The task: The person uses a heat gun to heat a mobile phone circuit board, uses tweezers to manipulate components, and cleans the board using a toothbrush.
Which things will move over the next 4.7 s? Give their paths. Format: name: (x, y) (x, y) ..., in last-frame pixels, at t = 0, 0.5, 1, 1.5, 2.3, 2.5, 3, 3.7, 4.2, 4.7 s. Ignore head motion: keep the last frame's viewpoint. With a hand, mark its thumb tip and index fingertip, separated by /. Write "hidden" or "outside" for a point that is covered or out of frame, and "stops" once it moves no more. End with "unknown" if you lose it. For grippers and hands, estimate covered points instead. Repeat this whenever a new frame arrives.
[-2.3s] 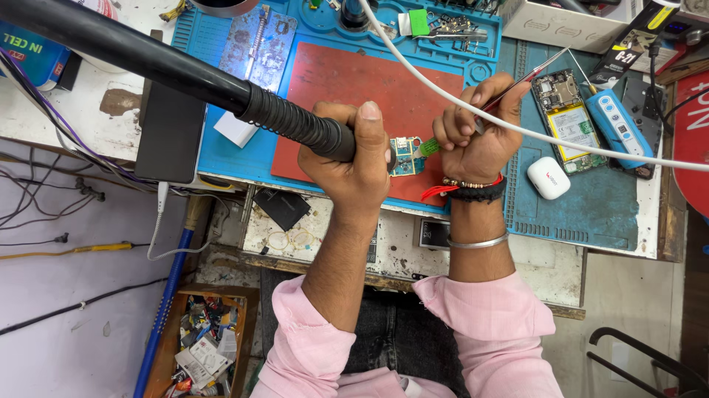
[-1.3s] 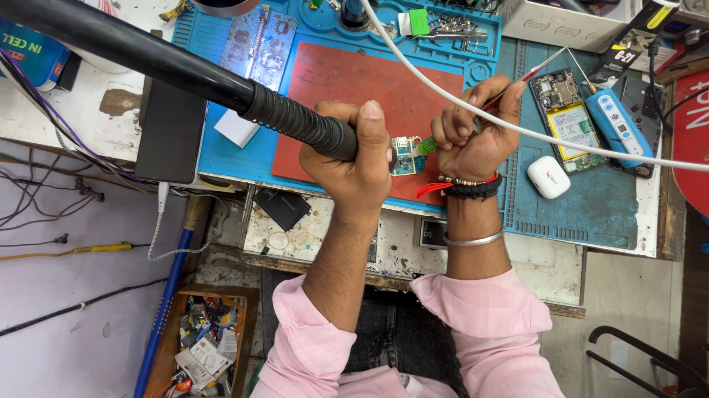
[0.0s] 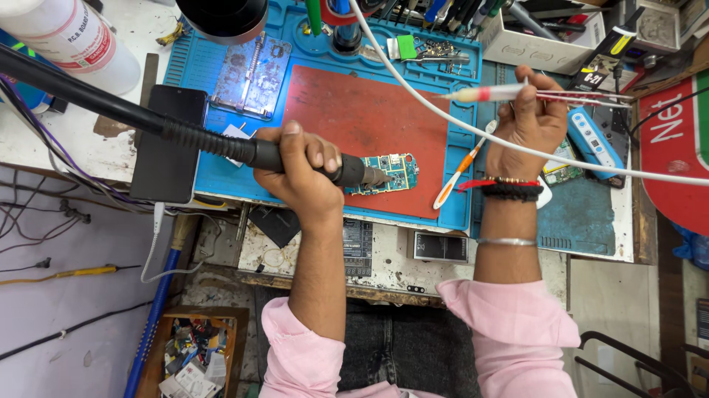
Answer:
black heat gun with hose: (310, 164) (296, 161) (293, 159) (288, 158) (286, 155) (296, 155) (298, 154) (305, 159) stops
red patterned metal tweezers: (576, 97) (524, 34) (508, 24) outside (444, 61) (438, 76) (454, 94) (454, 94) (459, 94) (502, 144)
flux syringe with red collar: (487, 94) (449, 26) (443, 22) (429, 7) hidden hidden hidden hidden hidden hidden
left hand: (293, 126)/(294, 144) (288, 128)/(288, 144) (290, 125)/(293, 144) (293, 124)/(293, 143) (296, 123)/(296, 143) (299, 120)/(300, 141) (303, 119)/(304, 140) (306, 119)/(306, 141) stops
right hand: (531, 86)/(542, 76) (465, 29)/(483, 14) (458, 24)/(471, 11) (448, 1)/outside (484, 36)/(482, 38) (451, 92)/(454, 80) (408, 191)/(400, 132) (440, 192)/(465, 165) (481, 114)/(483, 101) (522, 138)/(522, 133)

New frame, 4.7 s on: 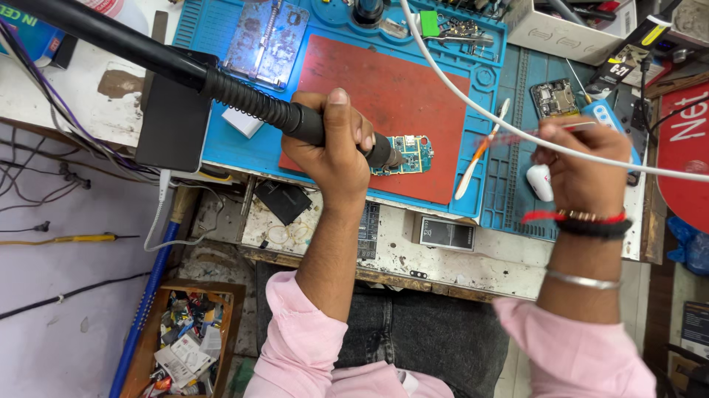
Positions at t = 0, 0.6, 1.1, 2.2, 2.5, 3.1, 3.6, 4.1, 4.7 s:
black heat gun with hose: (332, 134) (326, 132) (315, 131) (293, 139) stops
red patterned metal tweezers: (530, 134) (494, 166) (493, 169) (494, 174) stops
left hand: (340, 94)/(335, 117) (328, 91)/(328, 114) (314, 89)/(317, 110) (290, 95)/(293, 120) stops
right hand: (549, 129)/(549, 124) (523, 159)/(516, 160) (523, 165)/(515, 166) (527, 172)/(521, 174) (527, 175)/(520, 176) stops

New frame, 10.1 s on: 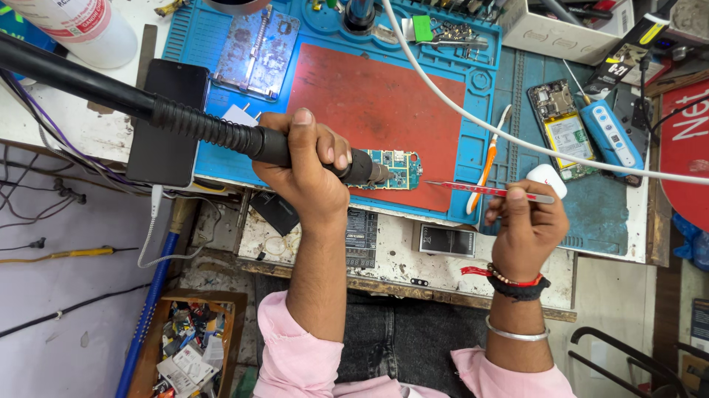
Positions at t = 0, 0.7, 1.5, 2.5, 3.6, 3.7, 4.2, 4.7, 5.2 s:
black heat gun with hose: (305, 155) (331, 153) (355, 149) stops
red patterned metal tweezers: (492, 191) (486, 191) (456, 186) (422, 220) stops
left hand: (303, 114)/(302, 135) (336, 113)/(327, 135) (365, 109)/(353, 135) (367, 113)/(355, 133) (365, 108)/(354, 128) (365, 107)/(355, 128) (365, 111)/(355, 135) stops
right hand: (519, 190)/(513, 189) (467, 189)/(476, 181) (435, 184)/(442, 176) (406, 212)/(424, 219) stops

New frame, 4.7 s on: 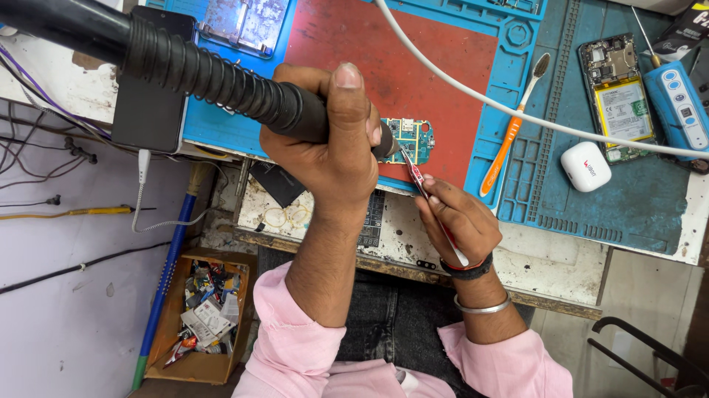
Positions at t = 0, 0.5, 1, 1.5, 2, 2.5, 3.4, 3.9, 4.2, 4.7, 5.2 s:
black heat gun with hose: (335, 123) (332, 125) (329, 126) (326, 128) (323, 132) (316, 132) (310, 134) (302, 126) stops
red patterned metal tweezers: (432, 203) (434, 203) (435, 205) (437, 205) (426, 203) (444, 205) (429, 208) (447, 200) (450, 199) (432, 209) (426, 210)
left hand: (347, 75)/(342, 105) (348, 78)/(342, 107) (345, 78)/(342, 107) (340, 77)/(337, 108) (332, 81)/(324, 104) (323, 81)/(320, 106) (314, 83)/(311, 106) (305, 76)/(306, 104) stops
right hand: (417, 195)/(435, 205) (420, 193)/(438, 205) (422, 194)/(438, 204) (422, 193)/(438, 203) (414, 191)/(426, 205) (428, 193)/(444, 197) (414, 193)/(433, 207) (430, 190)/(450, 196) (430, 187)/(450, 194) (417, 193)/(435, 207) (412, 193)/(425, 207)

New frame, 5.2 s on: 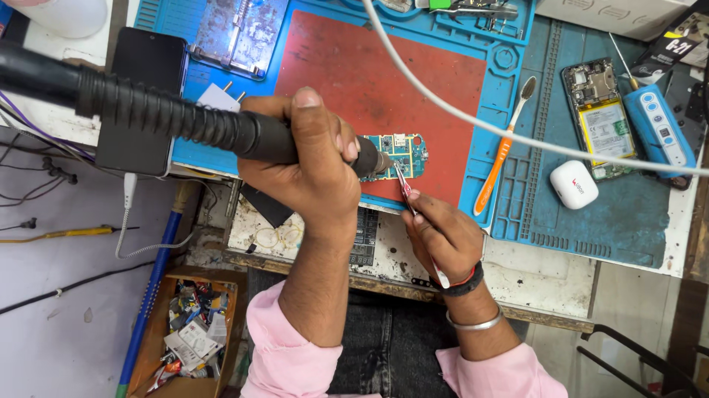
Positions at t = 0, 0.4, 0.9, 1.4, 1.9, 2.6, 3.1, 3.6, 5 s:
black heat gun with hose: (301, 146) (295, 142) (299, 144) (305, 140) (317, 130) (316, 126) (279, 126) (280, 129) (341, 140)
red patterned metal tweezers: (421, 223) (439, 219) (440, 216) (437, 219) (422, 225) (467, 214) (488, 213) (493, 213) (459, 212)
left hand: (307, 97)/(307, 122) (299, 93)/(302, 125) (305, 92)/(304, 121) (311, 87)/(309, 114) (323, 78)/(318, 102) (325, 72)/(321, 99) (241, 74)/(242, 85) (239, 133)/(246, 91) (351, 125)/(331, 110)
right hand: (406, 206)/(420, 220) (420, 205)/(438, 214) (419, 204)/(438, 209) (411, 200)/(428, 208) (400, 194)/(416, 209) (441, 197)/(466, 197) (465, 200)/(494, 185) (474, 200)/(495, 175) (419, 195)/(431, 177)

